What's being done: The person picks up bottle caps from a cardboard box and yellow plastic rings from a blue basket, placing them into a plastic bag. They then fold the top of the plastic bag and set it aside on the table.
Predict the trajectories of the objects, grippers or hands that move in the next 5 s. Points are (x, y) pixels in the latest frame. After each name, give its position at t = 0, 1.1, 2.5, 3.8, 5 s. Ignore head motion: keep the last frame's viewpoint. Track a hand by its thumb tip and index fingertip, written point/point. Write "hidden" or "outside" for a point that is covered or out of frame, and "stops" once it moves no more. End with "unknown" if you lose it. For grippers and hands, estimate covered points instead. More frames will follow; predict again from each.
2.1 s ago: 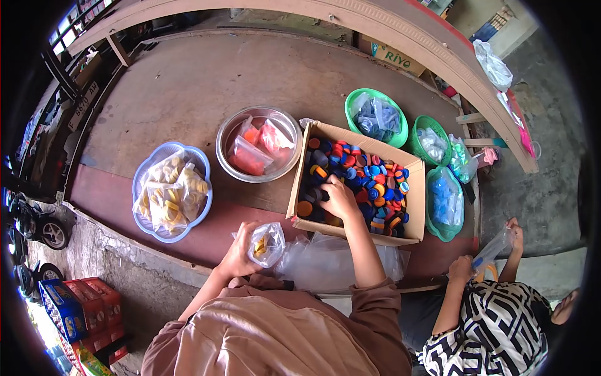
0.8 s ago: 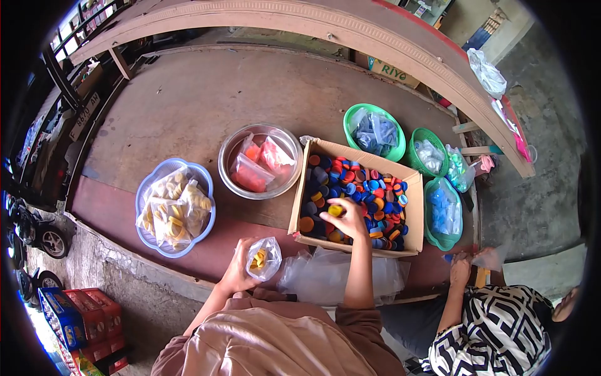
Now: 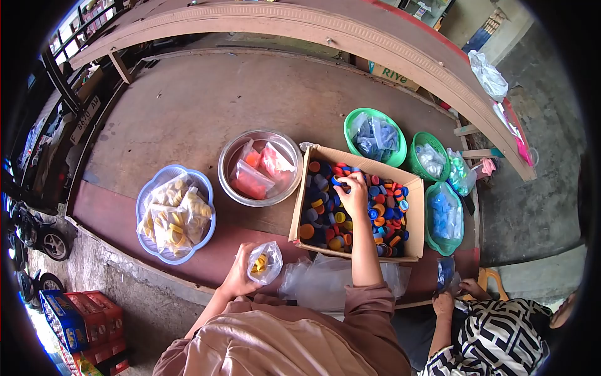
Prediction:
pale yellow bottle cap: hidden hidden hidden (340, 185) (266, 264)
right hand: (335, 187)/(340, 181) (348, 177)/(353, 179) (289, 222)/(290, 217) (341, 182)/(346, 180) (268, 268)/(271, 253)

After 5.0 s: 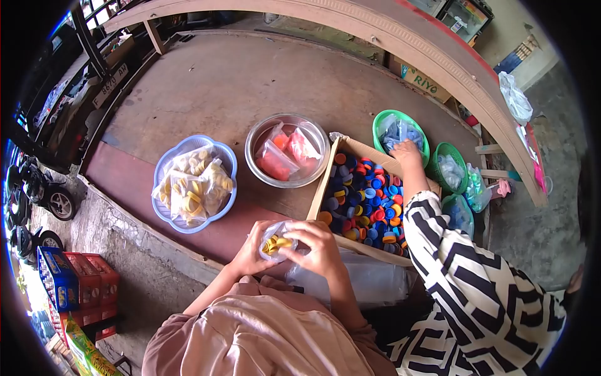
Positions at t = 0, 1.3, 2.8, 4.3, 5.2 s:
right hand: (285, 246)/(291, 232) (364, 180)/(365, 178) (360, 187)/(358, 184) (402, 176)/(404, 177) (362, 176)/(371, 172)

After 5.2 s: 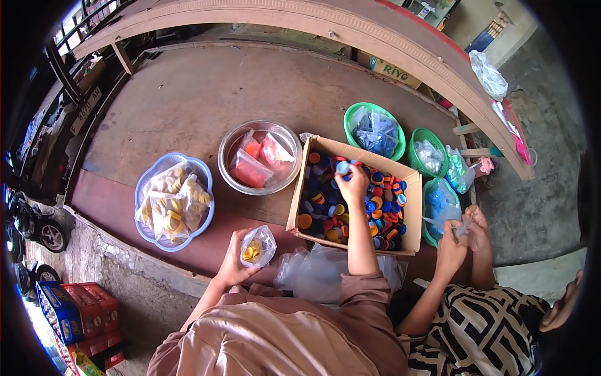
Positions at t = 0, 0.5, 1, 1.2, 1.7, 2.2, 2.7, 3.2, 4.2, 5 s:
pale yellow bottle cap: hidden hidden (335, 177) (276, 231) hidden hidden hidden hidden hidden hidden
right hand: (337, 173)/(346, 167) (326, 180)/(329, 177) (339, 178)/(344, 178) (285, 229)/(290, 227) (349, 222)/(355, 221) (339, 221)/(342, 219) (329, 233)/(334, 226) (328, 233)/(331, 216) (392, 223)/(389, 212) (408, 205)/(404, 201)

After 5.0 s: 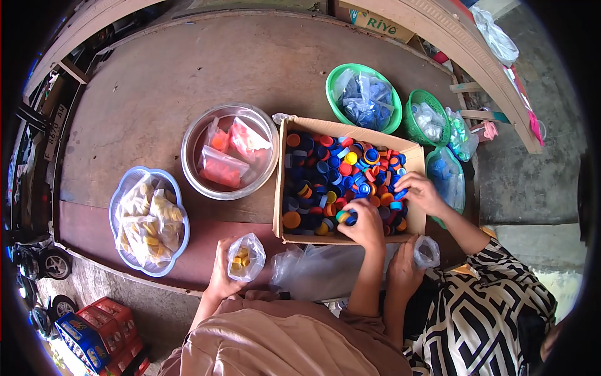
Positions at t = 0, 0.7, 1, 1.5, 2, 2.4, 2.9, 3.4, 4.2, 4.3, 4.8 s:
nested teal and yellow bottle caps: (346, 217) (369, 193) (367, 210) hidden hidden hidden hidden hidden hidden hidden hidden
yellow bottle cap: hidden hidden hidden hidden hidden hidden (316, 231) (316, 231) (284, 237) (244, 263) hidden
left hand: (253, 274)/(235, 240) (252, 278)/(236, 241) (253, 276)/(235, 240) (251, 275)/(236, 240) (249, 277)/(233, 240) (251, 277)/(236, 241) (251, 278)/(236, 243) (251, 279)/(234, 242) (253, 276)/(238, 240) (254, 277)/(238, 240) (248, 287)/(234, 252)
right hand: (411, 191)/(406, 187) (366, 203)/(364, 193) (400, 185)/(394, 183) (313, 177)/(301, 175) (369, 162)/(363, 155) (345, 225)/(347, 216) (349, 196)/(342, 201) (317, 218)/(316, 210) (283, 246)/(282, 229) (252, 273)/(244, 258) (338, 226)/(339, 219)

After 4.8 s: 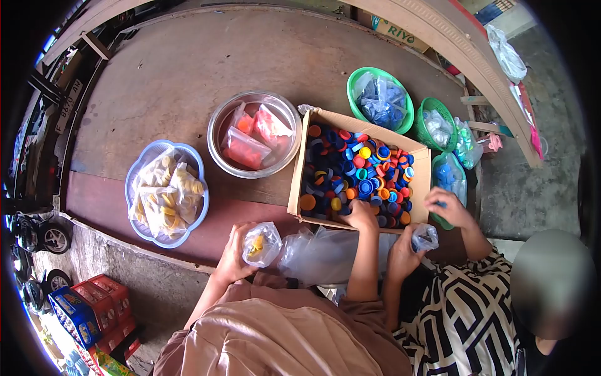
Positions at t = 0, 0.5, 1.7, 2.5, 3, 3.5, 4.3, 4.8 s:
clear plastic bag of yellow caps: (260, 244) (262, 245) (267, 235) (269, 228) (263, 234) (243, 237) (260, 241) (260, 248)
yellow bottle cap: hidden (343, 194) (259, 241) hidden hidden hidden hidden hidden
left hand: (261, 262)/(253, 225) (260, 263)/(253, 226) (270, 253)/(260, 215) (258, 256)/(248, 220) (248, 272)/(218, 219) (222, 224)/(244, 235) (249, 264)/(261, 234) (248, 255)/(257, 227)
right hand: (348, 213)/(350, 207) (351, 197)/(359, 193) (267, 249)/(273, 230) (315, 194)/(300, 184) (291, 215)/(267, 204) (260, 182)/(256, 177) (312, 192)/(306, 185) (305, 202)/(298, 201)

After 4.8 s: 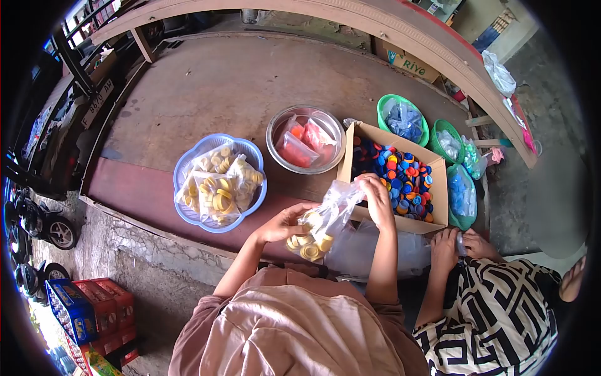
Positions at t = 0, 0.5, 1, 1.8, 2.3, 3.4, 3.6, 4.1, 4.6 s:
clear plastic bag of yellow caps: (322, 224) (305, 213) (300, 233) (313, 216) (310, 194) (315, 247) (312, 239) (310, 217) (310, 222)
left hand: (311, 230)/(320, 205) (299, 218)/(297, 215) (286, 240)/(286, 231) (282, 235)/(290, 229) (307, 213)/(310, 195) (287, 257)/(294, 252) (282, 242)/(287, 234) (281, 236)/(291, 189) (284, 215)/(288, 207)
right hand: (363, 181)/(356, 182) (345, 189)/(343, 179) (318, 209)/(316, 207) (353, 191)/(359, 174) (338, 188)/(337, 166) (342, 250)/(335, 254) (344, 246)/(344, 246) (316, 243)/(322, 203) (312, 213)/(307, 208)

